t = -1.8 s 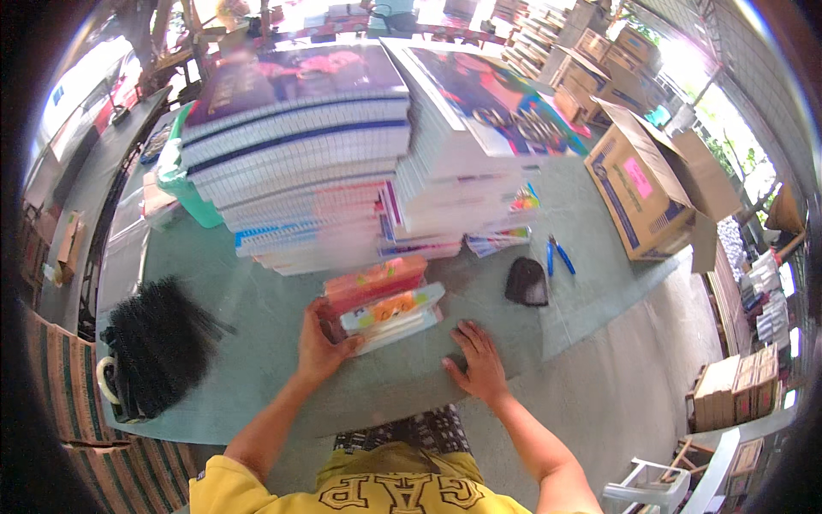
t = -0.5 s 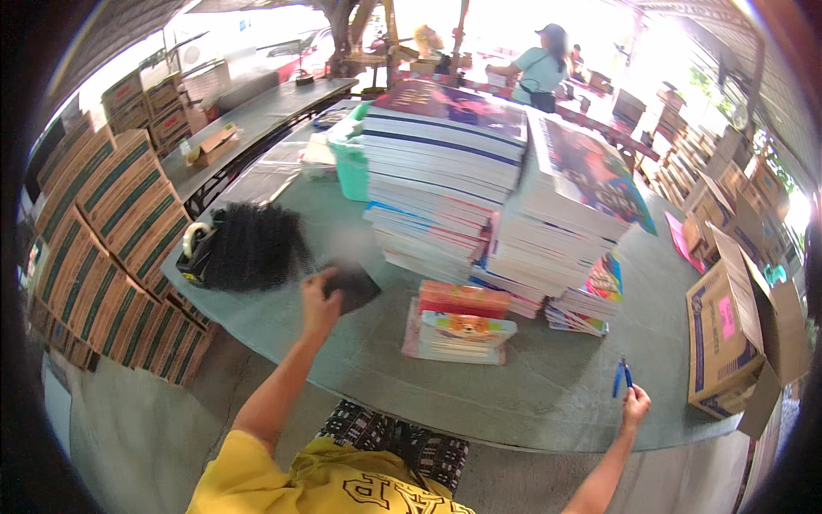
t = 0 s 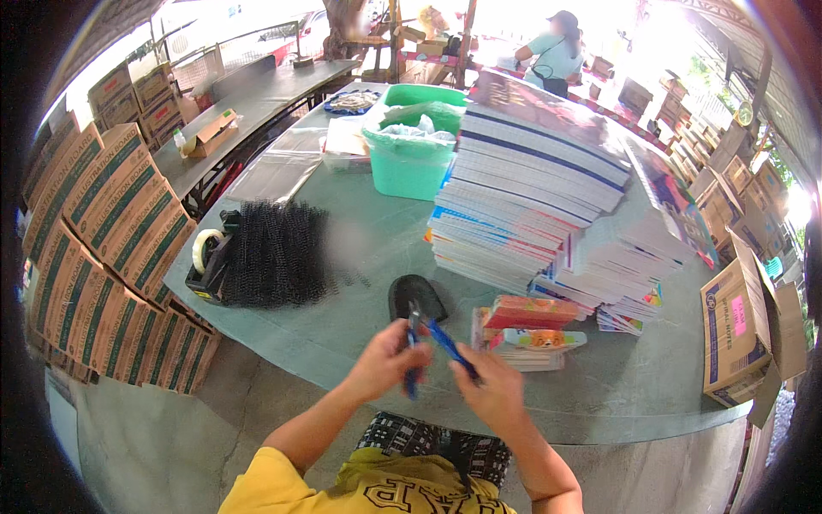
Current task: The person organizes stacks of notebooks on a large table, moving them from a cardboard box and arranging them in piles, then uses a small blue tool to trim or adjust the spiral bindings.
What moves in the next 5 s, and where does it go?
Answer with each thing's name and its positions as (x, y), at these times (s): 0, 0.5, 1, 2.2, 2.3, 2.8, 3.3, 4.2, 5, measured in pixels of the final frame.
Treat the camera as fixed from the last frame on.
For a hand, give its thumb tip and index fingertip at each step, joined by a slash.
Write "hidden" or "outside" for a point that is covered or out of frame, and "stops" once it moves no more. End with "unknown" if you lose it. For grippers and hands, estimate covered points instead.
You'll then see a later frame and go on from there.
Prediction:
blue-handled cutting pliers: (424, 339) (373, 237) (386, 233) stops
bunch of blue unbound notebooks: (652, 288) (652, 288) (652, 288) (656, 285) (658, 286) (660, 289) (670, 391) (557, 310) (541, 318)
wrapped bundle with orange cartoon cover: (524, 333) (524, 333) (524, 333) (524, 333) (524, 333) (532, 338) (516, 349) stops
left hand: (426, 344)/(431, 337) (378, 232)/(365, 224) (461, 351)/(473, 339) (476, 419)/(484, 411) (479, 414)/(489, 407) (520, 354)/(540, 303) (582, 409)/(610, 335) (513, 324)/(506, 289) (415, 264)/(406, 270)
right hand: (460, 371)/(464, 353) outside (634, 350)/(628, 345) (611, 311)/(614, 281) (618, 311)/(615, 284) (629, 308)/(623, 286) (705, 418)/(711, 403) (614, 320)/(628, 293) (604, 318)/(604, 304)

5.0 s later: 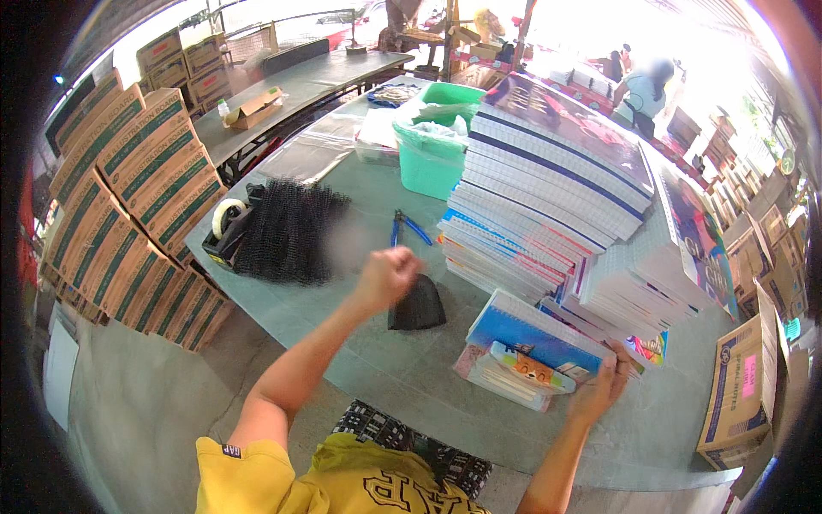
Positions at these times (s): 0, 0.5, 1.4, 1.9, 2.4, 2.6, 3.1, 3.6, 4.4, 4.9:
black rounded rubber pad: (417, 305) (417, 305) (417, 305) (417, 305) (417, 305) (417, 305) (406, 296) (457, 352) (459, 380) (474, 377)
bunch of blue unbound notebooks: (539, 339) (529, 328) (542, 327) (549, 326) (543, 325) (545, 328) (550, 323) stops
black spiral binding coil: hidden hidden hidden (455, 307) (446, 301) (442, 300) (434, 297) (425, 294) (416, 286) (441, 293)
left hand: (421, 263)/(413, 267) (325, 237)/(315, 235) (429, 310)/(430, 302) (464, 311)/(464, 299) (446, 308)/(450, 293) (440, 308)/(444, 292) (393, 276)/(387, 252) (445, 327)/(467, 311) (455, 345)/(477, 331) (480, 346)/(496, 329)
right hand: (606, 351)/(609, 336) (590, 339)/(611, 327) (469, 323)/(487, 324) (478, 315)/(485, 303) (473, 312)/(484, 302) (465, 311)/(480, 294) (455, 315)/(459, 305) (524, 336)/(528, 329) (525, 345)/(527, 338) (539, 353)/(545, 338)

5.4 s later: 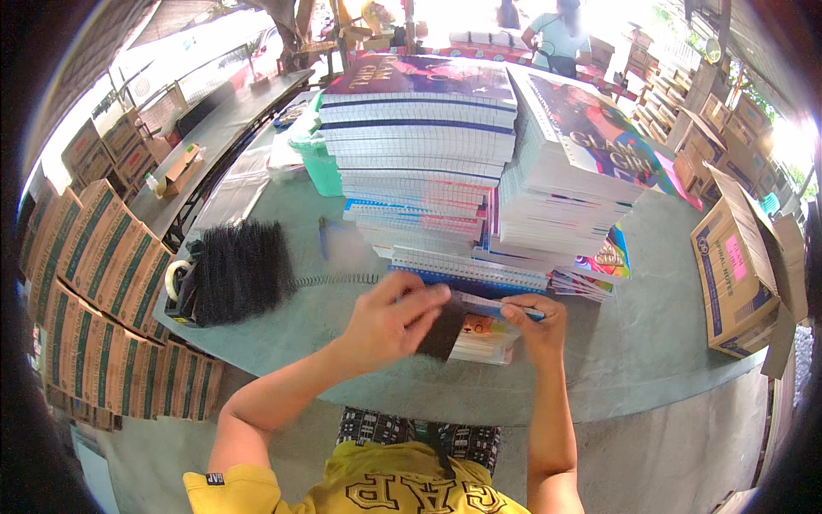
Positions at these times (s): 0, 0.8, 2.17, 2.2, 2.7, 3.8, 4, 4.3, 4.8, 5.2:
blue-handled cutting pliers: (326, 235) (326, 235) (326, 235) (326, 235) (326, 235) (341, 212) (328, 154) (331, 160) (301, 178) (288, 161)
black rounded rubber pad: (441, 329) (455, 354) (460, 386) (452, 386) (438, 379) stops
Glam Girl notebook with blue back: (475, 302) (461, 298) (455, 300) (456, 301) (456, 295) (488, 302) (490, 299) (490, 301) (494, 309) (496, 316)
black spiral binding coil: (360, 279) (425, 279) (434, 288) (437, 288) (438, 284) (489, 293) (493, 291) (495, 294) hidden hidden
green plastic bin with liner: (313, 152) (313, 152) (313, 152) (313, 152) (313, 152) (313, 152) (324, 140) (339, 144) (352, 145) (352, 145)
left hand: (425, 305)/(433, 290) (449, 324)/(467, 300) (472, 366)/(482, 347) (465, 366)/(475, 347) (519, 318)/(519, 300) (338, 214)/(336, 194) (326, 152)/(325, 134) (326, 153)/(329, 148) (301, 172)/(299, 164) (287, 155)/(286, 154)
right hand: (504, 309)/(506, 303) (501, 309)/(504, 302) (511, 312)/(505, 301) (510, 311)/(507, 298) (522, 323)/(521, 308) (550, 324)/(558, 313) (556, 326)/(561, 313) (555, 324)/(562, 309) (547, 316)/(559, 303) (549, 311)/(562, 300)

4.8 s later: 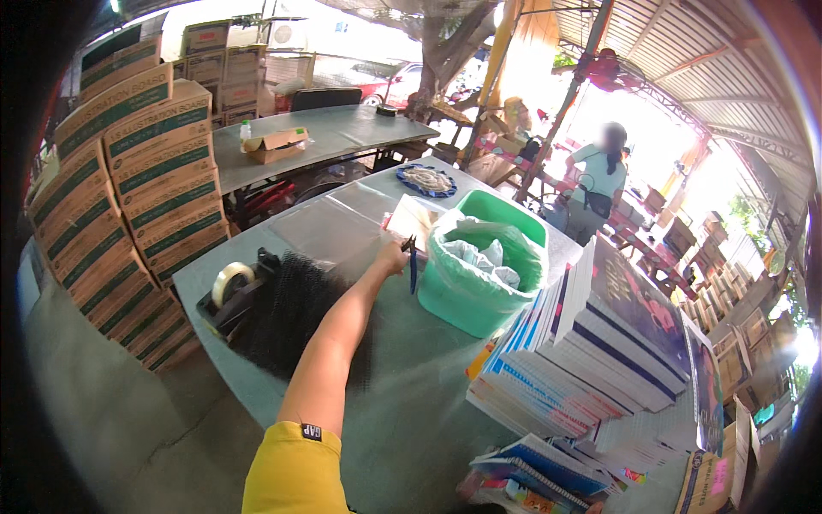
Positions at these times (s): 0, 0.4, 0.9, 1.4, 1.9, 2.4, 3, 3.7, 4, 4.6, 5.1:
blue-handled cutting pliers: (412, 261) (409, 235) (434, 257) (466, 285) (438, 288) (427, 444) (486, 457) (452, 447) (486, 386) (416, 416) (406, 419)
Glam Girl notebook with blue back: (533, 478) (529, 480) (518, 474) (531, 481) (543, 484) (556, 495) (552, 494) (559, 491) (555, 496) outside outside
black spiral binding coil: hidden hidden hidden hidden (540, 471) (549, 476) (562, 483) (567, 486) hidden hidden hidden
green plastic bin with liner: (482, 265) (482, 265) (482, 265) (485, 265) (450, 261) (457, 273) stops
small clear tub with cardboard piece: (410, 225) (403, 219) (337, 209) (341, 223) stops
left hand: (412, 252)/(412, 240) (408, 225)/(406, 222) (333, 210)/(333, 201) (455, 274)/(454, 269) (424, 278)/(428, 271) (411, 466)/(413, 427) (482, 471)/(469, 462) (471, 460)/(454, 448) (495, 390)/(488, 383) (421, 417)/(409, 396) (364, 346)/(357, 344)
right hand: (576, 499)/(587, 491) (579, 496)/(590, 489) (574, 492)/(586, 484) (571, 501)/(585, 495) (584, 504)/(585, 496) (508, 451)/(514, 435) (503, 450)/(497, 432) (507, 457)/(520, 449) (503, 488)/(509, 473) outside outside/(637, 512)

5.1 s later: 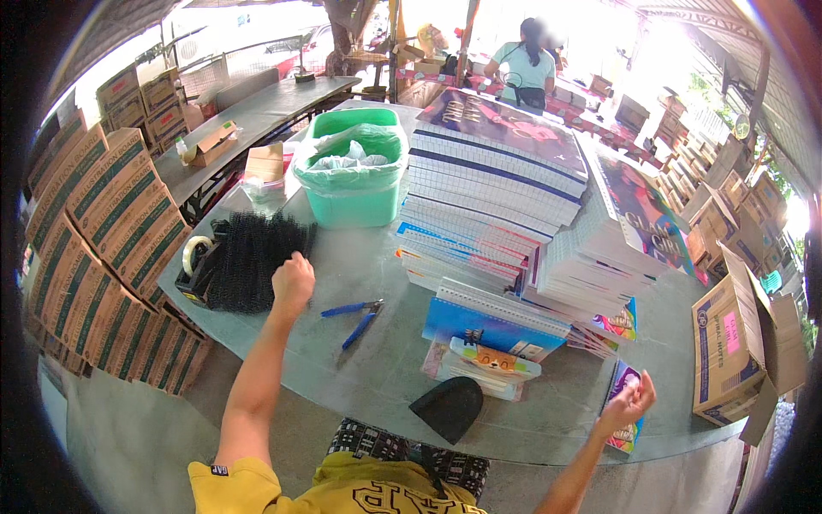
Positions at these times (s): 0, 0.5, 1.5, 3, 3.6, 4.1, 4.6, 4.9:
black rounded rubber pad: (448, 407) (448, 407) (448, 407) (414, 303) (446, 355) (469, 332) (486, 313) (498, 333)
bunch of blue unbound notebooks: (495, 323) (498, 339) (516, 320) (499, 313) stops
Glam Girl notebook with blue back: hidden hidden hidden (483, 336) (480, 329) (499, 340) (499, 340) (509, 342)
black spiral binding coil: (308, 244) (266, 255) (409, 312) hidden (398, 301) (388, 290) (407, 297) (419, 301)
left hand: (308, 269)/(303, 270) (269, 247)/(261, 249) (411, 318)/(413, 303) (412, 315)/(423, 295) (439, 344)/(453, 327) (461, 333)/(474, 316) (468, 308)/(488, 289) (488, 335)/(502, 319)
right hand: (628, 378)/(637, 371) (456, 345)/(451, 329) (437, 323)/(445, 312) (496, 339)/(497, 331) (494, 341)/(497, 331) (526, 349)/(526, 341) stops

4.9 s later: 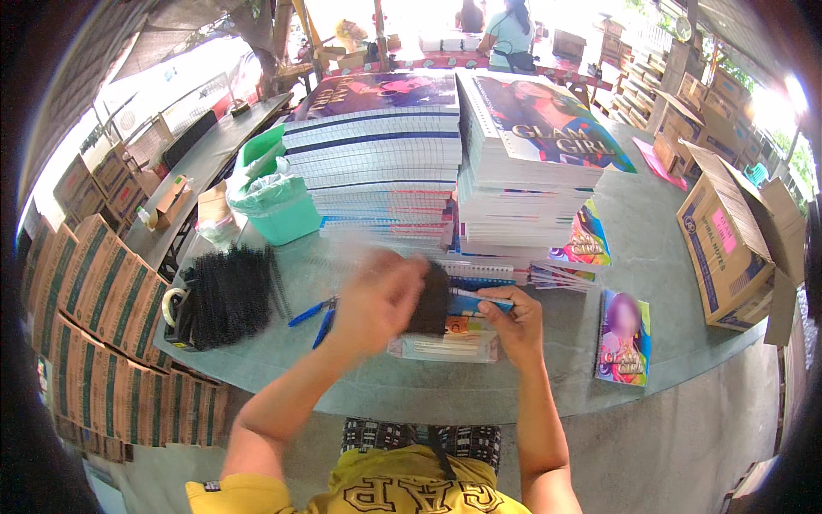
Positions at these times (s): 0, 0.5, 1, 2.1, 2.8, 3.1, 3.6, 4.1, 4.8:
blue-handled cutting pliers: (317, 316) (317, 316) (317, 316) (317, 316) (332, 312) (347, 311) (346, 322) (330, 268) (294, 270)
black rounded rubber pad: (428, 297) (434, 292) (463, 296) (451, 401) stops
Glam Girl notebook with blue back: (460, 302) (458, 303) (492, 305) (418, 299) (439, 293) (434, 300) (457, 297) (452, 304) (628, 350)
black spiral binding coil: (341, 285) (358, 286) (373, 284) (414, 292) (382, 267) hidden hidden hidden hidden
left hand: (425, 301)/(433, 282) (422, 294)/(426, 274) (458, 299)/(470, 276) (504, 317)/(505, 301) (342, 330)/(341, 319) (359, 319)/(365, 316) (358, 316)/(374, 318) (352, 272)/(352, 271) (306, 274)/(303, 266)
right hand: (480, 304)/(482, 293) (480, 298)/(480, 293) (515, 289)/(489, 294) (495, 316)/(493, 307) (374, 279)/(368, 259) (373, 290)/(353, 274) (376, 286)/(383, 274) (383, 320)/(374, 303) (643, 352)/(655, 339)

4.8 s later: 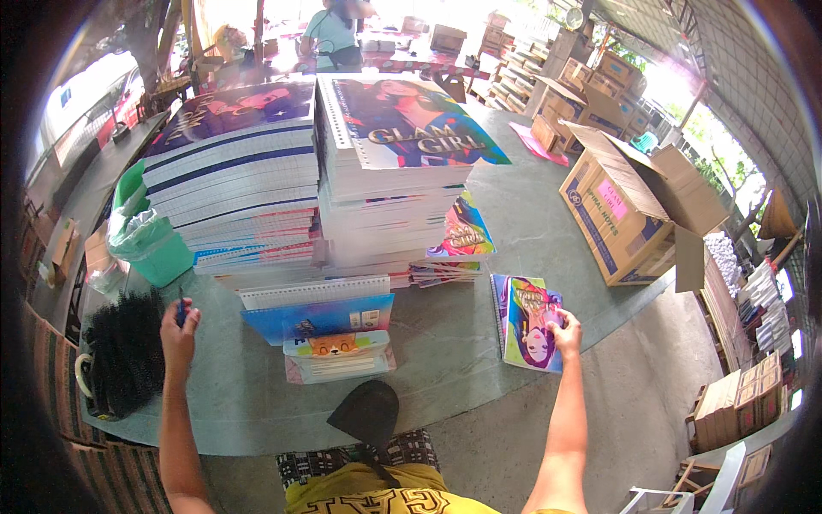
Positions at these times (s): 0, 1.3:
blue-handled cutting pliers: (181, 312) (233, 359)
small bunch of blue notebooks: (464, 230) (511, 247)
left hand: (194, 314)/(189, 306) (232, 362)/(209, 344)
right hand: (546, 324)/(555, 309) (545, 256)/(554, 246)

